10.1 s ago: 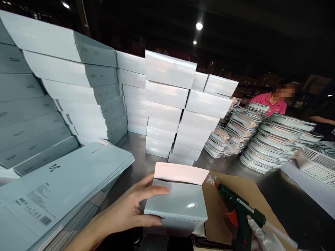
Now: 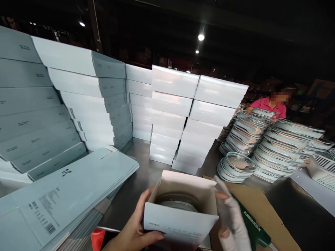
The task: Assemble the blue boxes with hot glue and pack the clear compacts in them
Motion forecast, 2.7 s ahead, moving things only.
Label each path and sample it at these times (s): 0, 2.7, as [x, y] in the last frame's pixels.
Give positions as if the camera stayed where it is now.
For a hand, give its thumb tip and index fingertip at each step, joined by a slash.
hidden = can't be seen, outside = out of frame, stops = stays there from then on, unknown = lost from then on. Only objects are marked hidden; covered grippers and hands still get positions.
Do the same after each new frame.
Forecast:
green hot glue gun: [253, 226] [247, 222]
left hand: [160, 232]/[159, 188] [167, 236]/[175, 205]
right hand: [223, 224]/[216, 192] [252, 223]/[254, 231]

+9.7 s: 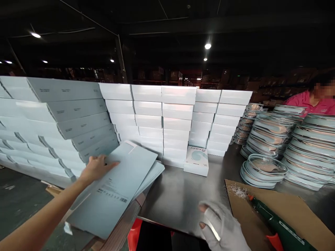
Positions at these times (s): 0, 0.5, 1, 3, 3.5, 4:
light blue box: [113, 188] [178, 233] [196, 211] [200, 247] outside outside
left hand: [115, 154]/[110, 156] [174, 231]/[172, 237] [184, 216]/[187, 196] outside/[200, 237] outside/[186, 232] outside/[188, 242]

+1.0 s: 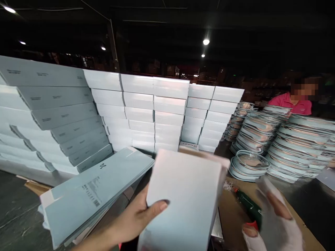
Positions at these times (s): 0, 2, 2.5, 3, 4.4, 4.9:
green hot glue gun: [249, 206] hidden hidden hidden [264, 218] [264, 218]
light blue box: [183, 202] [186, 236] [183, 239] [190, 248] [194, 242] [193, 225]
clear oval compact: [252, 160] [252, 160] [252, 160] [252, 160] [252, 160] [245, 159]
left hand: [170, 206]/[175, 188] outside/[186, 226] outside/[172, 222] outside/[174, 231] outside/[179, 203] unknown

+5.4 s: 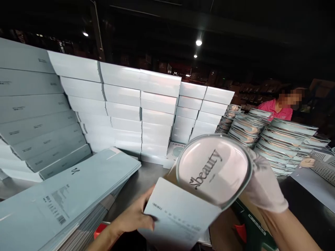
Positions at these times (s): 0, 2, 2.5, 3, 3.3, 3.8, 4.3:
green hot glue gun: [250, 224] hidden [223, 218] [234, 218] [243, 219] stops
light blue box: [181, 216] [185, 201] [182, 202] [178, 210] [177, 209] [176, 208] [202, 182]
left hand: [156, 229]/[169, 190] [178, 212]/[181, 193] [175, 208]/[176, 190] [161, 228]/[169, 201] [164, 226]/[167, 199] [165, 222]/[170, 211] [149, 200]/[151, 184]

